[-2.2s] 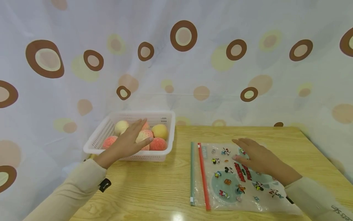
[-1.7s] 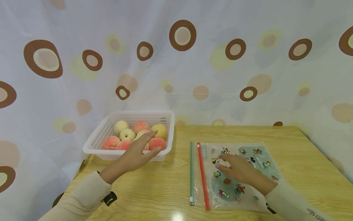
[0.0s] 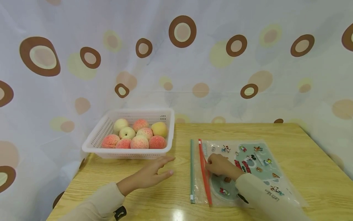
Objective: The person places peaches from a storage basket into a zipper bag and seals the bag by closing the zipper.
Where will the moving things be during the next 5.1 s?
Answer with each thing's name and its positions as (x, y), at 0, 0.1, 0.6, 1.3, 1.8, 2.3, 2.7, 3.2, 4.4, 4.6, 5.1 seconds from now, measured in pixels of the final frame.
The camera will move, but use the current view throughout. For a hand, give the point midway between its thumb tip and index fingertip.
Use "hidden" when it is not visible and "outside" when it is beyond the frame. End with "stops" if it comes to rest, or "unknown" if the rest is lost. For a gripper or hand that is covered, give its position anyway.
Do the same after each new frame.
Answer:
left hand: (179, 162) (181, 162) (187, 158) (202, 156) (208, 158) (207, 160) (204, 161) stops
right hand: (213, 166) (213, 165) (212, 163) (213, 161) (213, 160) (218, 159) (229, 153) (241, 151) (223, 149) (229, 146) (230, 148)

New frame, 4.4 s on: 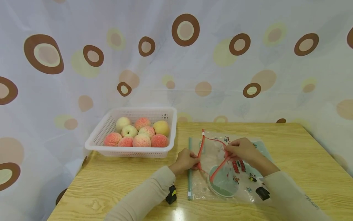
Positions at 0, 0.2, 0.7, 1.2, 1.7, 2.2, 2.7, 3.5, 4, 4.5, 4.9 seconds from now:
cream and pink peach: (142, 142) (142, 142) (142, 142) (142, 142) (142, 142) (142, 142) (143, 141) (143, 137) (160, 126) (194, 145) (207, 157)
left hand: (203, 159) (203, 159) (205, 157) (202, 160) (184, 139) (160, 128) (153, 136) (152, 132) (167, 122) (196, 139) (209, 150)
right hand: (226, 148) (232, 145) (233, 147) (226, 149) stops

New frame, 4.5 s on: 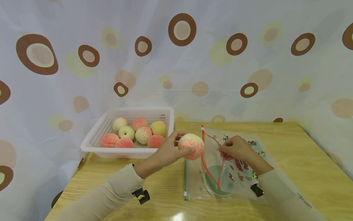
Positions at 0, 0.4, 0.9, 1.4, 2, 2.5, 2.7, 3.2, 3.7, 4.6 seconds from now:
cream and pink peach: (191, 146) (204, 158) (211, 161) (214, 163) (215, 167) (219, 168) (222, 169) stops
left hand: (193, 140) (206, 150) (214, 154) (217, 157) (218, 162) (220, 163) (222, 163) (222, 163) (224, 163) (213, 154)

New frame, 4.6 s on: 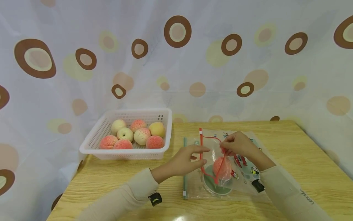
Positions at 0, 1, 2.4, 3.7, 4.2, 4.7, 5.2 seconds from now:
red-pink peach: (155, 143) (155, 143) (156, 143) (155, 130) (175, 132) (203, 147) (206, 150)
left hand: (211, 153) (163, 130) (163, 140) (161, 130) (181, 131) (206, 143) (209, 145)

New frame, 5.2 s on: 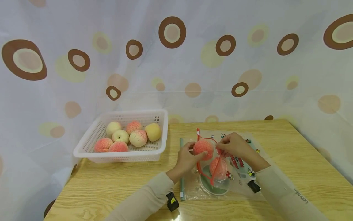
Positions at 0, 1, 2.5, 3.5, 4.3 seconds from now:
clear cartoon-printed bag with red zipper: (241, 164) (241, 164) (242, 165) (254, 146) (233, 155)
cream and pink peach: (218, 168) (218, 168) (218, 168) (256, 166) (249, 165)
red-pink peach: (203, 150) (210, 153) (210, 153) (249, 148) hidden
left hand: (206, 145) (202, 151) (202, 158) (227, 139) (201, 155)
right hand: (218, 146) (218, 145) (220, 147) (267, 118) (222, 141)

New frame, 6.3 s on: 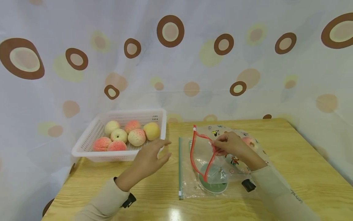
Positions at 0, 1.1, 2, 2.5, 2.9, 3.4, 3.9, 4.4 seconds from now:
pink peach with a pale yellow side: (117, 147) (117, 147) (119, 146) (121, 145) (121, 146) (120, 140) (130, 130) (156, 132)
left hand: (176, 147) (126, 141) (128, 145) (128, 145) (129, 146) (128, 136) (137, 127) (162, 130)

